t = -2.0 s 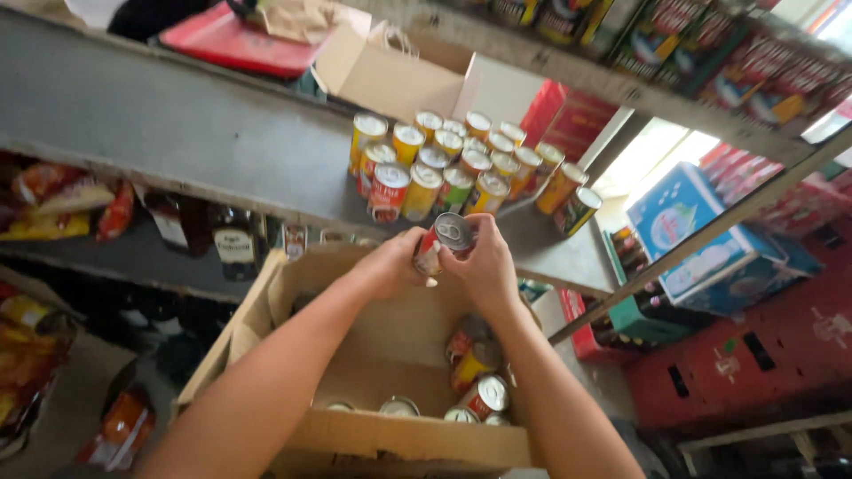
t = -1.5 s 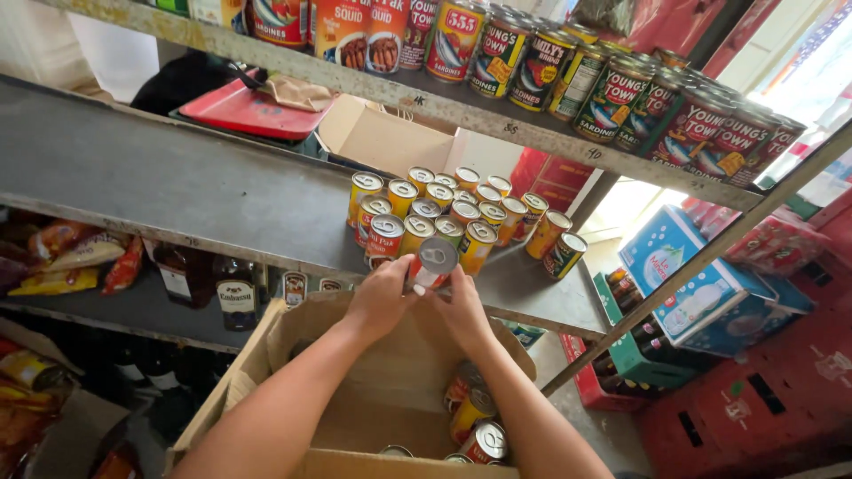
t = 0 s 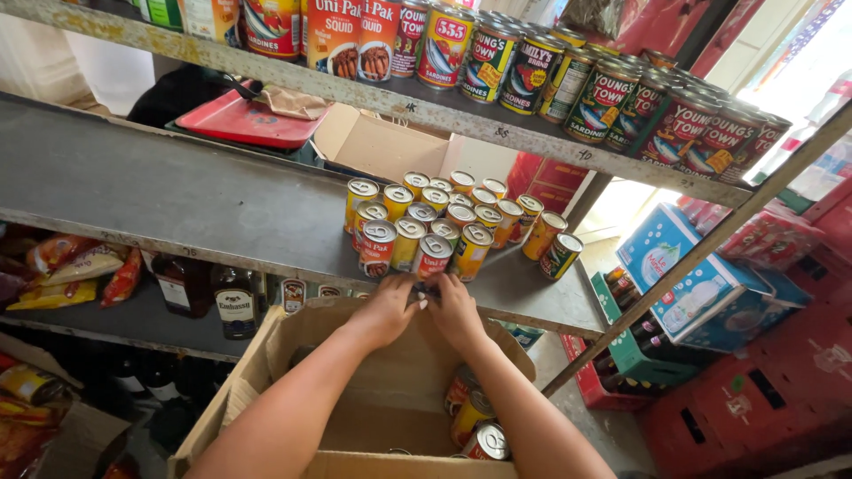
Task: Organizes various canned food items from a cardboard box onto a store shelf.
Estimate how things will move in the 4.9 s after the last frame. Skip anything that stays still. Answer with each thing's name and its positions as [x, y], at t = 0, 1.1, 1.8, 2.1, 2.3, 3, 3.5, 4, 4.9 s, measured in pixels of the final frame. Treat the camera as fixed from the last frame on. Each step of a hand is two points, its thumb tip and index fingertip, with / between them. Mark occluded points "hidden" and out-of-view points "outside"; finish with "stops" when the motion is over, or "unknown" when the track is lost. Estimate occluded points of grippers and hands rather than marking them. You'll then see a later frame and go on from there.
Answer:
red Uni-Pak squid can: [430, 261] [441, 244] stops
yellow Argentina can: [471, 416] [469, 400] [471, 397] [475, 326] [473, 271] [422, 256] [423, 262] [429, 265] [433, 269]
left hand: [419, 304]/[417, 275] [464, 426]/[459, 393] [475, 443]/[470, 413] [475, 356]/[458, 307] [476, 316]/[458, 266] [412, 296]/[401, 264] [418, 302]/[407, 272] [418, 305]/[417, 278] [419, 305]/[417, 277]
right hand: [426, 298]/[430, 281] [474, 428]/[465, 395] [480, 427]/[485, 388] [478, 335]/[491, 293] [483, 271]/[506, 221] [406, 285]/[424, 272] [408, 291]/[431, 277] [418, 294]/[449, 261] [427, 285]/[451, 284]

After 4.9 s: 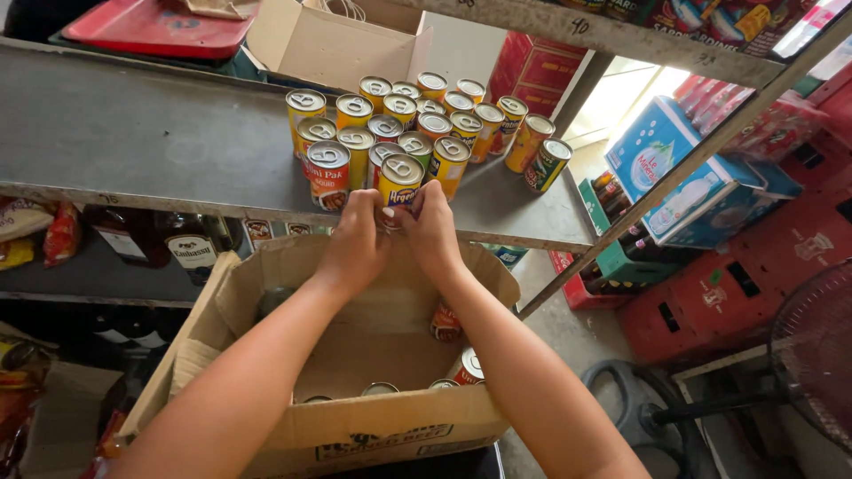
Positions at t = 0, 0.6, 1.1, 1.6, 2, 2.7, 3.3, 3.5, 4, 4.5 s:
yellow Argentina can: [398, 189] [397, 180] [395, 180] [398, 180] [394, 178] [391, 169] [373, 184] stops
left hand: [385, 232]/[378, 200] [387, 236]/[393, 205] [384, 236]/[390, 204] [386, 240]/[392, 201] [383, 235]/[385, 199] [391, 237]/[390, 187] [302, 264]/[289, 242] [250, 337]/[243, 328] [265, 394]/[266, 361] [255, 398]/[260, 361]
right hand: [393, 208]/[422, 205] [396, 217]/[408, 209] [397, 224]/[409, 207] [396, 231]/[402, 208] [397, 226]/[398, 205] [400, 229]/[397, 194] [321, 299]/[314, 275] [288, 331]/[285, 310] [311, 384]/[287, 344] [292, 428]/[285, 404]

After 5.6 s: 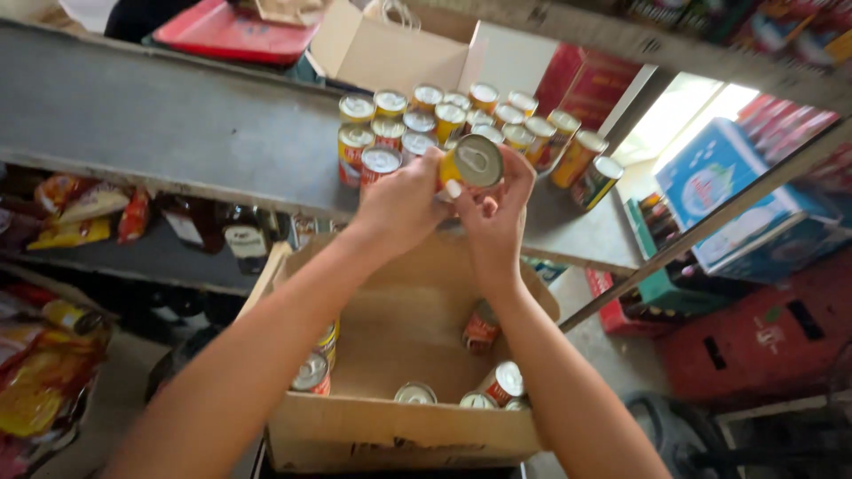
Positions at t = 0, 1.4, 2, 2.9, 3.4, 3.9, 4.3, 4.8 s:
yellow and red 555 can: [470, 165] [469, 188] [469, 180] [474, 173] stops
yellow Argentina can: [415, 395] [415, 395] [415, 395] [402, 404] [408, 359] [448, 203] [473, 199] [489, 194]
left hand: [451, 209]/[436, 165] [427, 240]/[437, 193] [429, 241]/[440, 199] [388, 386]/[375, 401] [374, 341]/[376, 343] [423, 201]/[416, 180] [454, 244]/[450, 193] [426, 218]/[417, 164]
right hand: [456, 188]/[500, 150] [454, 218]/[475, 210] [451, 229]/[473, 191] [422, 420]/[429, 407] [414, 365]/[413, 346] [440, 212]/[461, 178] [468, 203]/[497, 166] [474, 220]/[503, 200]

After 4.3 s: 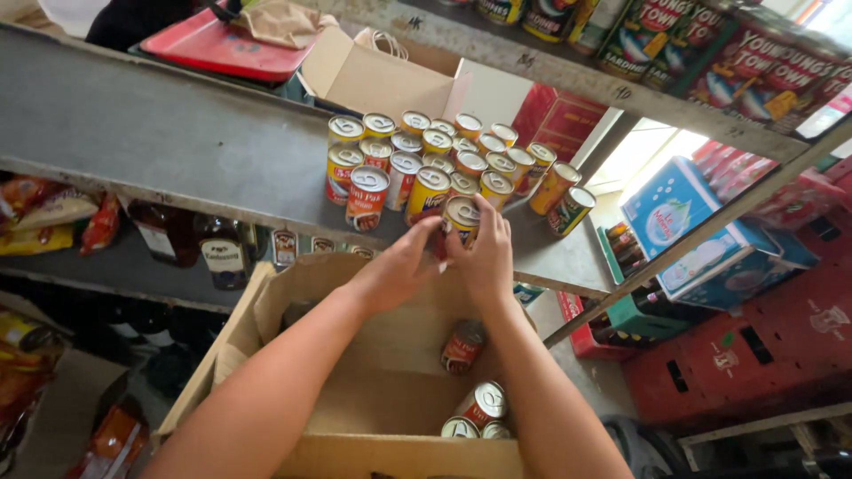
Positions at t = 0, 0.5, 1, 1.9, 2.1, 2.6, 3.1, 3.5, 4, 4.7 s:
yellow and red 555 can: [462, 186] [462, 186] [462, 186] [462, 186] [462, 186] [462, 186] [462, 186] [457, 200] [460, 209] [410, 217]
yellow Argentina can: [459, 224] [473, 218] [514, 220] [498, 200] stops
red Uni-Pak squid can: [366, 197] [368, 182] [378, 200] [440, 225] [441, 221] [437, 214] [374, 193] [373, 189] [366, 190] [366, 172]
left hand: [441, 266]/[438, 217] [414, 240]/[409, 188] [378, 215]/[349, 183] [425, 245]/[421, 209] [426, 246]/[420, 207] [430, 243]/[439, 196] [381, 219]/[368, 177] [379, 214]/[370, 160] [364, 208]/[373, 175] [416, 237]/[414, 184]
right hand: [454, 227]/[483, 193] [457, 243]/[485, 224] [499, 235]/[541, 220] [480, 230]/[495, 206] [426, 241]/[455, 200] [432, 230]/[457, 196] [493, 179]/[491, 167] [451, 210]/[465, 193] [462, 216]/[465, 208] [433, 208]/[438, 186]

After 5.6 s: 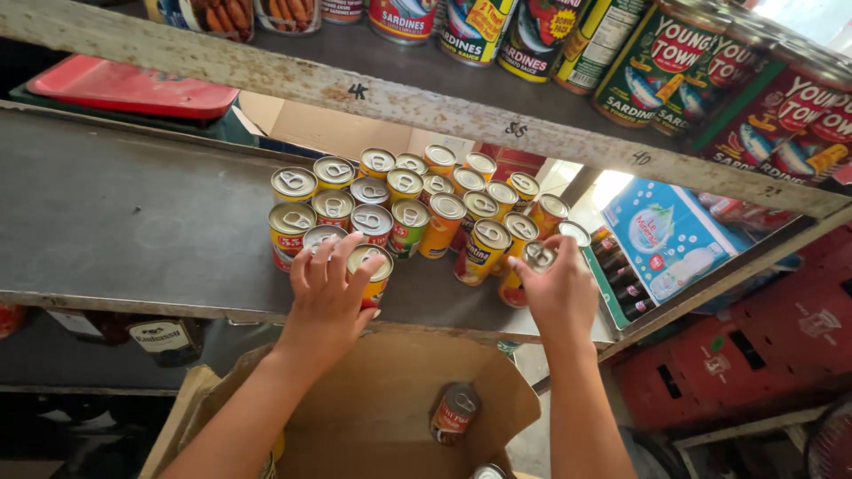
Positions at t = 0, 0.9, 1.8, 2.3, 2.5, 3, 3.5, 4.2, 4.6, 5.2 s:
yellow Argentina can: [527, 273] [441, 268] [442, 252] [440, 238] stops
yellow and red 555 can: [369, 274] [396, 265] [399, 263] [393, 252] stops
yellow Argentina can: [482, 251] [482, 251] [483, 239] [479, 232] stops
red Uni-Pak squid can: [322, 247] [322, 247] [350, 255] [342, 251] stops
red Uni-Pak squid can: [454, 412] [454, 412] [454, 412] [454, 412] [454, 412] [461, 400] [451, 404] [450, 232] [433, 236] [425, 271]
left hand: [374, 311]/[379, 259] [411, 339]/[417, 296] [395, 287]/[294, 242] [404, 268]/[360, 224] [451, 326]/[448, 323] [445, 419]/[450, 401] [438, 415]/[435, 381] [405, 273]/[384, 220] [398, 286]/[391, 228] [405, 311]/[401, 257]
right hand: [510, 261]/[551, 247] [445, 302]/[449, 268] [443, 277]/[514, 225] [476, 269]/[506, 218] [470, 349]/[493, 343] [461, 410]/[459, 387] [443, 424]/[455, 360] [440, 251]/[468, 188] [428, 242]/[457, 198] [416, 274]/[450, 238]

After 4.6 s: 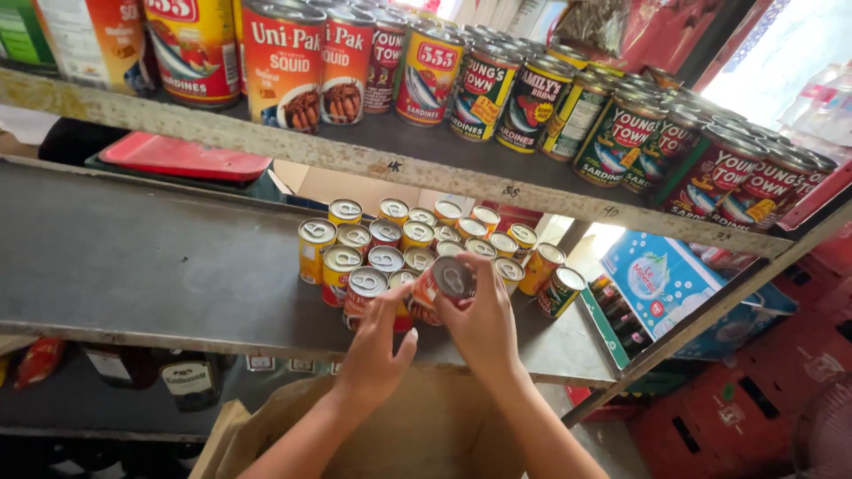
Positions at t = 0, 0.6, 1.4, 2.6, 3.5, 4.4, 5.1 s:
red Uni-Pak squid can: [442, 289] [434, 320] [419, 303] stops
red Uni-Pak squid can: hidden hidden hidden outside [485, 337] [459, 321] [457, 322]
left hand: [413, 332]/[408, 283] [418, 356]/[414, 308] [404, 346]/[393, 301] outside [487, 375]/[475, 341] [435, 352]/[410, 302] [428, 358]/[400, 303]
right hand: [438, 294]/[460, 258] [427, 323]/[456, 291] [419, 316]/[430, 314] outside [489, 358]/[504, 299] [456, 338]/[467, 320] [445, 342]/[469, 317]

